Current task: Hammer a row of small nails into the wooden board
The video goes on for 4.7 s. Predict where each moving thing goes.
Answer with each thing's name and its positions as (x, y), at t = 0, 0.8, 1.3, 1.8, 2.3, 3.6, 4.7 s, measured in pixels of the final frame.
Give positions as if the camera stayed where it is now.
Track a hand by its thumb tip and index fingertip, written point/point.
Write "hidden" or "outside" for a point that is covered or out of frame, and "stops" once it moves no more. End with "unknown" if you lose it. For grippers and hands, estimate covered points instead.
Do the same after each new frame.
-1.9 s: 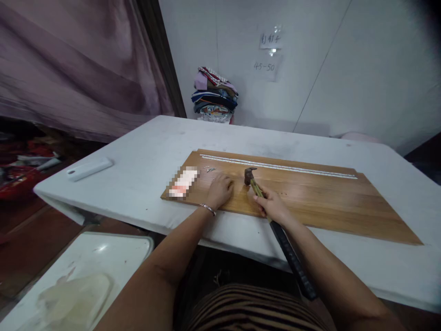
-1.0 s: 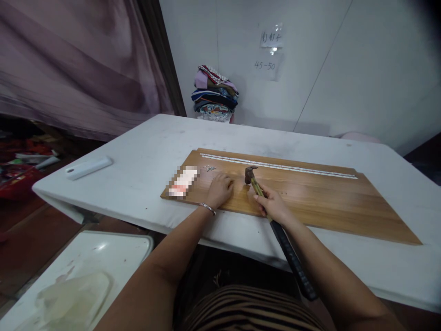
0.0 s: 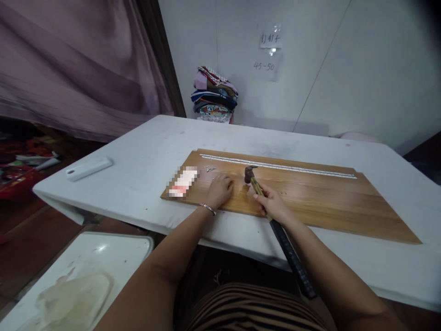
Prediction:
claw hammer with black and yellow handle: (273, 221) (251, 212) (204, 207) (209, 212) stops
left hand: (232, 184)/(233, 187) (251, 168)/(253, 182) (236, 174)/(230, 178) (244, 183)/(240, 185) (243, 185)/(240, 189) (244, 186)/(237, 189) (247, 184)/(240, 187)
right hand: (251, 196)/(248, 182) (239, 188)/(241, 170) unknown

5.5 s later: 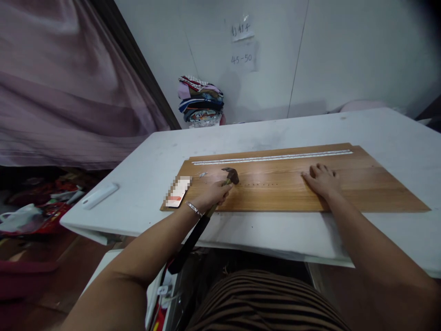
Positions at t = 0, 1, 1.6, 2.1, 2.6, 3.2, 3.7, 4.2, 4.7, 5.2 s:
right hand: (303, 172)/(307, 176) (302, 172)/(306, 174) (285, 174)/(282, 172) stops

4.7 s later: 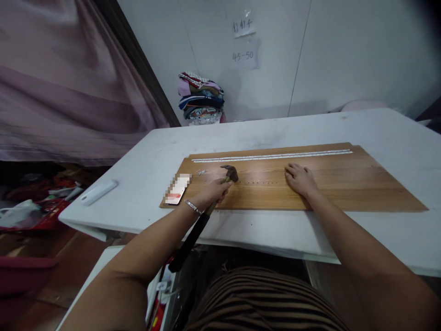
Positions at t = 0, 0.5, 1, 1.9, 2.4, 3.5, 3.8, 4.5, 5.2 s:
claw hammer with black and yellow handle: (205, 214) (205, 215) (205, 214) (203, 215) (205, 215) (265, 204) (274, 203) (276, 206) (279, 215)
left hand: (233, 182)/(227, 188) (234, 183)/(226, 189) (234, 183)/(226, 189) (234, 183)/(227, 188) (233, 182)/(229, 185) (255, 175)/(252, 174) (205, 179)/(210, 179) (203, 181)/(203, 185) (230, 178)/(230, 177)
right hand: (287, 173)/(282, 172) (287, 173)/(282, 171) (287, 173)/(282, 172) (287, 173)/(282, 172) (286, 173)/(282, 172) (248, 191)/(248, 173) (259, 190)/(260, 169) (261, 190)/(261, 172) (265, 198)/(263, 180)

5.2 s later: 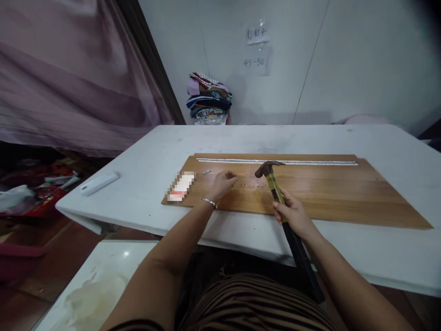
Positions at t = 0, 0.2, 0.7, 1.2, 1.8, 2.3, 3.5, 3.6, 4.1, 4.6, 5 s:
claw hammer with black and yellow handle: (285, 221) (287, 224) (286, 224) (284, 224) (275, 220) stops
small metal nail: (236, 177) (242, 178) (245, 182) stops
left hand: (235, 180)/(234, 179) (241, 179)/(240, 180) (241, 182)/(243, 184) (242, 183)/(244, 185) stops
right hand: (271, 203)/(269, 184) (272, 205)/(269, 185) (271, 207)/(268, 186) (268, 207)/(266, 186) (258, 204)/(255, 183) stops

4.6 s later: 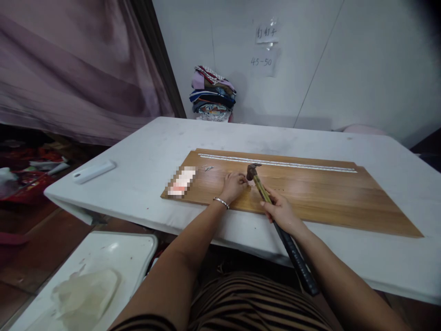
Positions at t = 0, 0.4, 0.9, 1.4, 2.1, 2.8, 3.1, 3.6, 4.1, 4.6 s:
claw hammer with black and yellow handle: (275, 220) (275, 220) (274, 221) (274, 221) (274, 220) (276, 218) (288, 210) (281, 180) (280, 187) (281, 187)
left hand: (246, 184)/(248, 185) (246, 184)/(248, 185) (229, 177)/(231, 177) (231, 178)/(233, 179) (231, 178)/(232, 179) (233, 173)/(235, 167) (257, 164)/(265, 155) (237, 163)/(241, 166) (231, 178)/(232, 181) (231, 178)/(232, 181)
right hand: (260, 203)/(258, 184) (260, 203)/(256, 185) (260, 203)/(256, 185) (259, 203)/(256, 185) (258, 203)/(256, 185) (262, 202)/(260, 182) (268, 196)/(267, 175) (260, 170)/(264, 175) (259, 179)/(262, 181) (260, 179)/(261, 181)

